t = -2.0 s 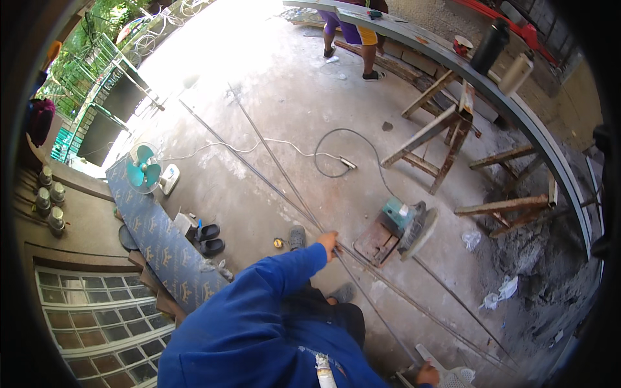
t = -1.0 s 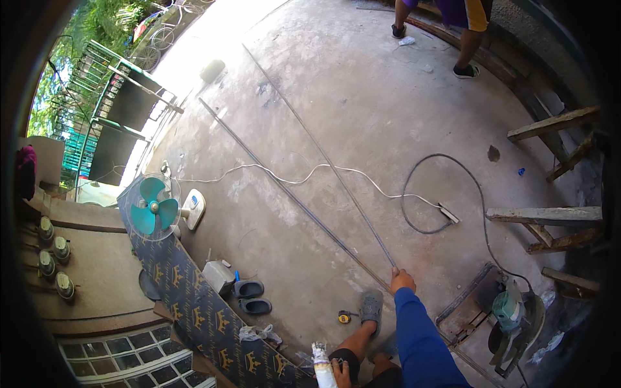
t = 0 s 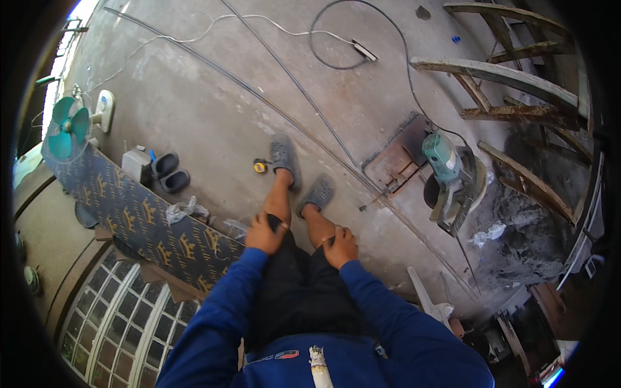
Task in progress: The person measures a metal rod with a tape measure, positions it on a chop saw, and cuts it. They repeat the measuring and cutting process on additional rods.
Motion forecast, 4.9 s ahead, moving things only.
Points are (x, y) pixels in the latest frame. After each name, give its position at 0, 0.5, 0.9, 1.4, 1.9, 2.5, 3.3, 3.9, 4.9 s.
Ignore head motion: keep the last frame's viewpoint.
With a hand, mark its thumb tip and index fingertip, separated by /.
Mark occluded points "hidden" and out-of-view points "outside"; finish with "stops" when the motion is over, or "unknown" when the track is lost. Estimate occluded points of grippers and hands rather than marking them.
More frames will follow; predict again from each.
yellow tape measure: (260, 167) (260, 167) (248, 178) (270, 229) (274, 217) (155, 99) (206, 25) (232, 31) (232, 25)
left hand: (283, 226)/(261, 212) (264, 172)/(254, 162) (256, 181)/(246, 177) (275, 226)/(274, 214) (302, 226)/(276, 183) (160, 107)/(169, 98) (208, 31)/(204, 27) (227, 35)/(228, 32) (222, 27)/(225, 26)
right hand: (326, 241)/(339, 228) (322, 248)/(334, 229) (327, 244)/(339, 225) (318, 236)/(324, 226) (320, 214)/(327, 204) (349, 199)/(341, 191) (219, 227)/(220, 235) (196, 232)/(195, 240) (204, 234)/(205, 242)

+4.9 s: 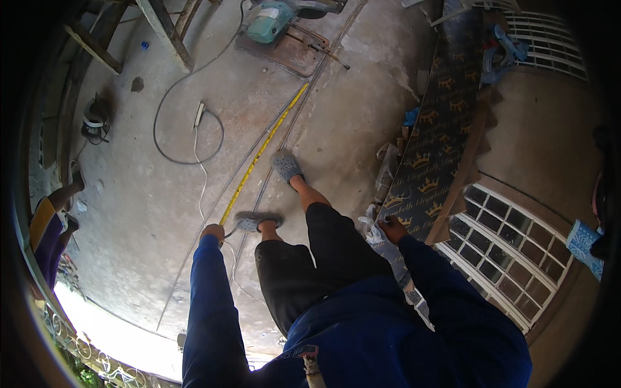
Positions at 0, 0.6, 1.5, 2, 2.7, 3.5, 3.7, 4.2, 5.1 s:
yellow tape measure: (216, 231) (220, 233) (174, 326) (151, 382) (141, 377) (147, 361) (145, 364) (150, 359) (160, 342)
left hand: (220, 238)/(218, 235) (226, 236)/(224, 240) (179, 323)/(178, 326) (155, 381)/(155, 381) (142, 377)/(143, 378) (149, 362)/(149, 360) (148, 366)/(148, 363) (151, 357)/(154, 357) (162, 337)/(165, 339)
right hand: (378, 222)/(387, 218) (379, 221)/(389, 217) (314, 210)/(329, 193) (230, 292)/(236, 270) (176, 334)/(176, 326) (152, 345)/(152, 343) (152, 348)/(152, 346) (159, 315)/(158, 312) (188, 265)/(187, 263)

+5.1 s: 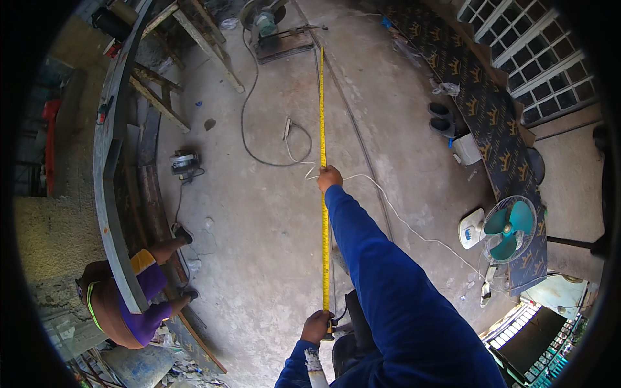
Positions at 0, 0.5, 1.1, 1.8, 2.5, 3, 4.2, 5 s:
yellow tape measure: (327, 325) (331, 326) (334, 331) (337, 328) stops
left hand: (327, 311)/(333, 317) (329, 314)/(336, 318) (334, 318)/(340, 323) stops
right hand: (320, 166)/(321, 172) (321, 171)/(321, 177) (323, 179)/(324, 184) (331, 174)/(332, 181) stops

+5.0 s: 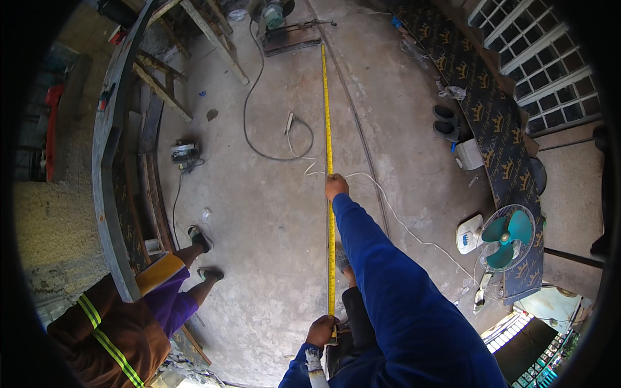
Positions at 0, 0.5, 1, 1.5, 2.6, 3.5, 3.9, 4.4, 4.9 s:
yellow tape measure: (332, 330) (327, 336) (320, 384) outside outside outside (328, 384) stops
left hand: (330, 318)/(336, 321) (328, 324)/(331, 327) (321, 376)/(324, 379) outside outside outside (328, 384)/(330, 383) stops
right hand: (329, 173)/(330, 179) (331, 195)/(329, 203) (375, 267)/(381, 269) (363, 320)/(372, 314) outside/(356, 383) outside outside outside outside

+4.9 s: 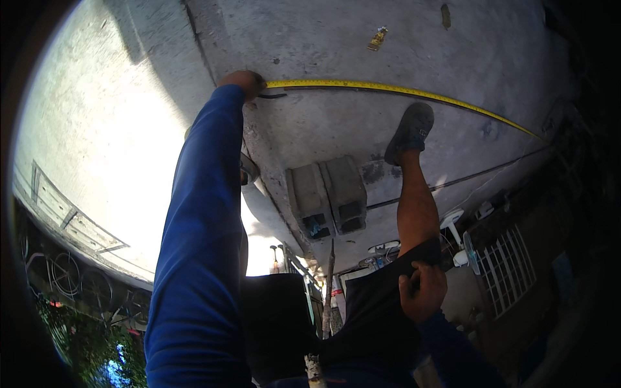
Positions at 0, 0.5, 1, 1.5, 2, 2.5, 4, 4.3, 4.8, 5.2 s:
yellow tape measure: (258, 83) (258, 85) (258, 86) (258, 86) (257, 86) (258, 87) (250, 104) (240, 102) (239, 104) (242, 108)
left hand: (264, 83)/(258, 84) (264, 85)/(259, 85) (264, 85)/(257, 86) (262, 86)/(257, 86) (261, 87)/(256, 88) (263, 87)/(257, 89) (256, 104)/(247, 107) (249, 104)/(238, 106) (250, 106)/(237, 108) (254, 110)/(242, 112)
right hand: (403, 276)/(415, 265) (404, 276)/(416, 265) (406, 276)/(417, 264) (406, 275)/(418, 264) (406, 275)/(418, 263) (408, 274)/(420, 263) (413, 274)/(422, 261) (410, 267)/(420, 253) (406, 265)/(415, 252) (405, 265)/(414, 253)

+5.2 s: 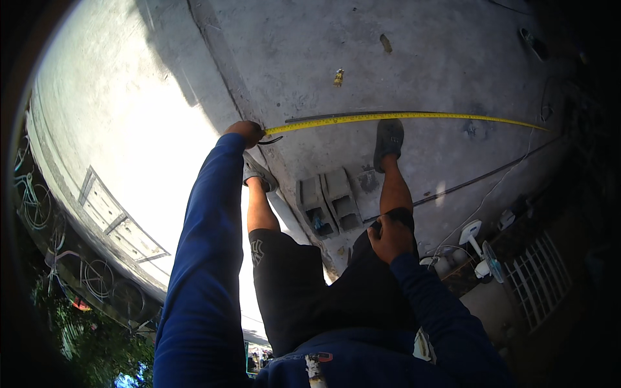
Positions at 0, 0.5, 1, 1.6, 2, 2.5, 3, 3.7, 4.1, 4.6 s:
yellow tape measure: (257, 132) (258, 132) (264, 125) (270, 123) (271, 123) (268, 134) (265, 146) (361, 144) (476, 124) (505, 102)
left hand: (263, 132)/(258, 135) (263, 133)/(259, 136) (268, 125)/(262, 129) (272, 123)/(270, 125) (274, 122)/(272, 124) unknown
right hand: (372, 230)/(381, 223) (371, 230)/(380, 222) (369, 230)/(379, 222) (363, 227)/(372, 219) (361, 226)/(371, 218) (360, 225)/(370, 217) (355, 225)/(366, 218) (429, 182)/(428, 176) (451, 242)/(446, 239) (485, 219)/(478, 221)

